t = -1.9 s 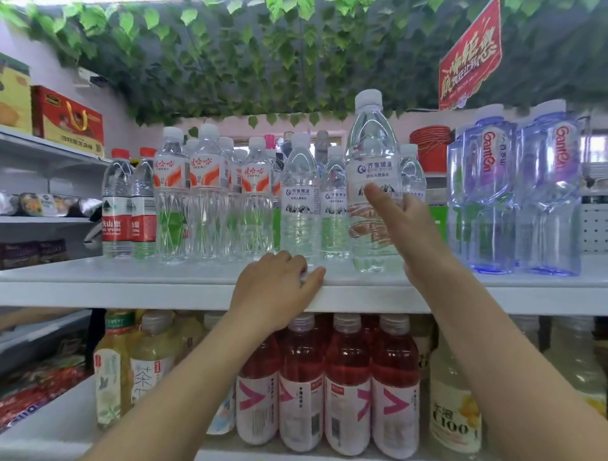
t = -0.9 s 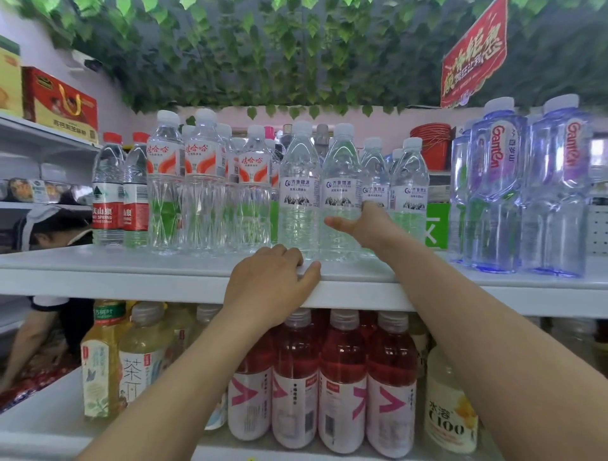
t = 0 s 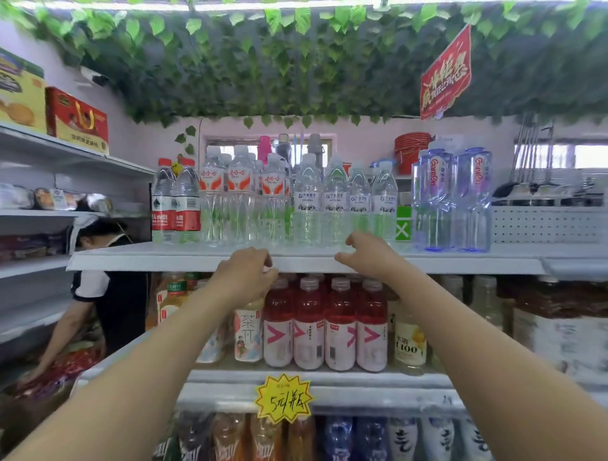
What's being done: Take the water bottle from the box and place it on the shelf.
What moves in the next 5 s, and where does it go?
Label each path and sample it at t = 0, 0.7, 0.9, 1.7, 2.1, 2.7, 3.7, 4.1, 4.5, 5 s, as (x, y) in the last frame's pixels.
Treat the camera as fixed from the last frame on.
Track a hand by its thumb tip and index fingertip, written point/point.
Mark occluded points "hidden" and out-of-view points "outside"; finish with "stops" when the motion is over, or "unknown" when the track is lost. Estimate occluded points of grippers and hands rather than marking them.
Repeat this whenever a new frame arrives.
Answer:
water bottle with white mountain label: hidden hidden hidden outside outside outside outside outside outside (206, 429)
left hand: (278, 265)/(270, 263) outside outside outside outside outside outside outside outside (225, 264)/(208, 264)
right hand: (335, 254)/(348, 241) outside/(335, 443) outside outside outside outside outside outside outside (323, 430)/(340, 408)

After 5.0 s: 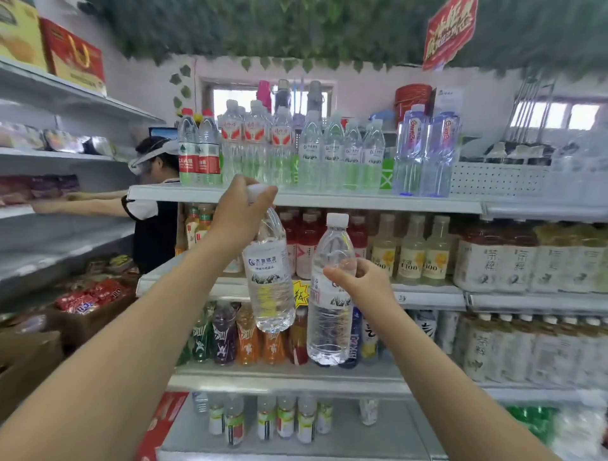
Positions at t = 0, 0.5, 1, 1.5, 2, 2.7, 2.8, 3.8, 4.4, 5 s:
water bottle with white mountain label: (267, 261) (261, 193) (294, 158) (326, 147) (326, 152) (325, 152) (326, 152) (369, 167) (382, 144) (380, 152)
water bottle with white mountain label: (332, 290) (323, 219) (354, 161) (361, 148) (362, 153) (357, 154) (357, 154) hidden (356, 154) (356, 154)
left hand: (274, 183)/(261, 185) (273, 124)/(265, 129) (300, 91)/(293, 99) (336, 88)/(329, 104) (336, 93)/(326, 100) (335, 91)/(326, 98) (336, 92)/(328, 99) (383, 106)/(371, 111) (355, 170)/(348, 173) (345, 186)/(337, 192)
right hand: (322, 268)/(331, 266) (315, 198)/(326, 203) (345, 142)/(355, 153) (351, 131)/(366, 133) (356, 158)/(363, 158) (346, 159)/(366, 151) (345, 159)/(367, 151) (366, 177)/(363, 170) (379, 146)/(385, 149) (370, 157)/(386, 154)

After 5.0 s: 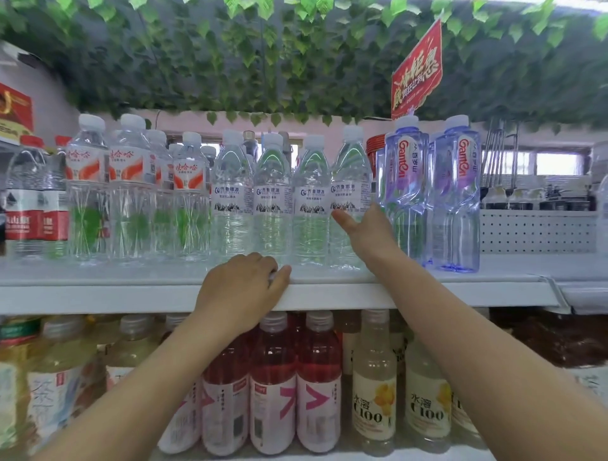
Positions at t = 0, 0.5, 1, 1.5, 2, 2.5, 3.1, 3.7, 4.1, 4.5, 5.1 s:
left hand: (287, 262)/(277, 272) (286, 261)/(276, 273) (285, 262)/(275, 272) (284, 261)/(274, 275) (283, 261)/(271, 277) (171, 281)/(174, 275) outside unknown
right hand: (333, 206)/(361, 201) (340, 210)/(371, 197) (344, 211)/(365, 204) (344, 212)/(371, 209) (347, 240)/(365, 239) (284, 270)/(310, 248) outside/(191, 437) unknown

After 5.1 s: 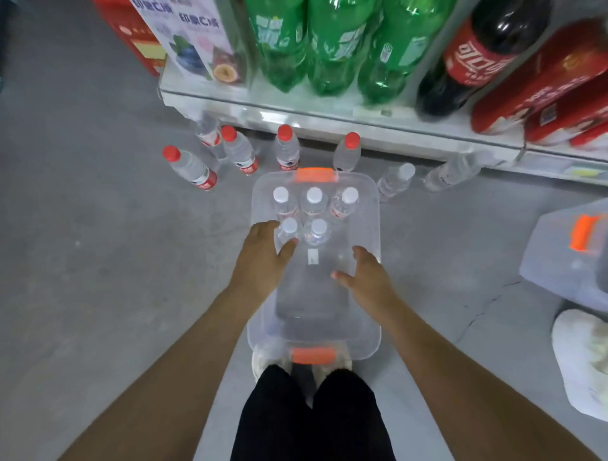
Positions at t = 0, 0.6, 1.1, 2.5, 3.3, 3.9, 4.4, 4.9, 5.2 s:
water bottle with white mountain label: (317, 233) (317, 230) (328, 247) hidden hidden hidden hidden hidden hidden
left hand: (293, 238)/(276, 221) (299, 227)/(290, 213) (295, 230)/(288, 216) unknown
right hand: (334, 273)/(353, 248) (305, 242)/(322, 221) (316, 258)/(334, 237) unknown

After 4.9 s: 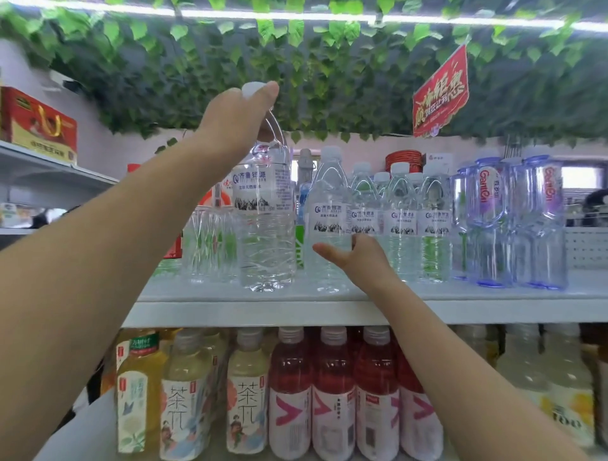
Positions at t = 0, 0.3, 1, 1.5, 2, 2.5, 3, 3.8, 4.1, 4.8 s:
water bottle with white mountain label: (263, 190) (269, 191) (326, 230) (371, 275) (406, 229) (387, 212) (381, 220) stops
left hand: (272, 81)/(276, 120) (280, 78)/(277, 111) (347, 84)/(337, 124) (371, 148)/(364, 176) (330, 280)/(308, 283) (314, 293)/(290, 307) (317, 293)/(291, 304) (330, 297)/(291, 293) (299, 307)/(283, 294) outside
right hand: (312, 241)/(341, 237) (310, 240)/(348, 236) (340, 252)/(336, 231) (358, 285)/(357, 265) (398, 229)/(401, 240) (380, 211)/(394, 216) (368, 246)/(383, 236) (365, 250)/(388, 239) (382, 270)/(399, 247) outside

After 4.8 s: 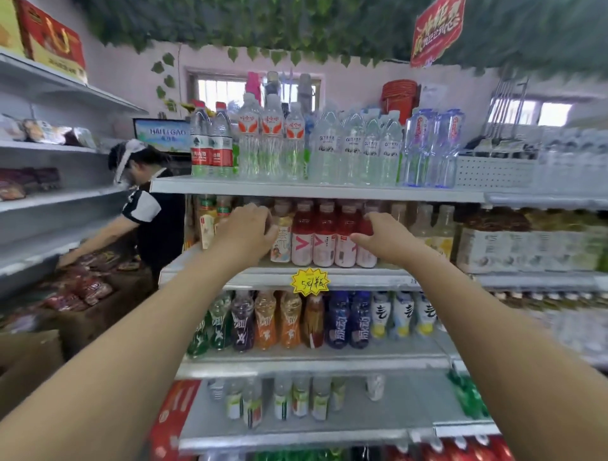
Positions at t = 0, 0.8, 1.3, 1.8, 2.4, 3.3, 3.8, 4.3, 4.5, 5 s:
water bottle with red and white label: hidden outside outside outside outside outside outside (277, 391) (270, 355) (232, 290)
water bottle with red and white label: hidden outside outside outside outside outside outside (346, 406) (354, 366) (360, 298)
left hand: (276, 221)/(267, 221) outside/(275, 439) outside outside outside outside outside (279, 341)/(273, 343) (270, 289)/(267, 296) (221, 152)/(214, 176)
right hand: (349, 234)/(364, 213) (367, 459)/(375, 426) outside outside outside outside outside (342, 391)/(352, 375) (345, 342)/(354, 327) (344, 249)/(357, 236)

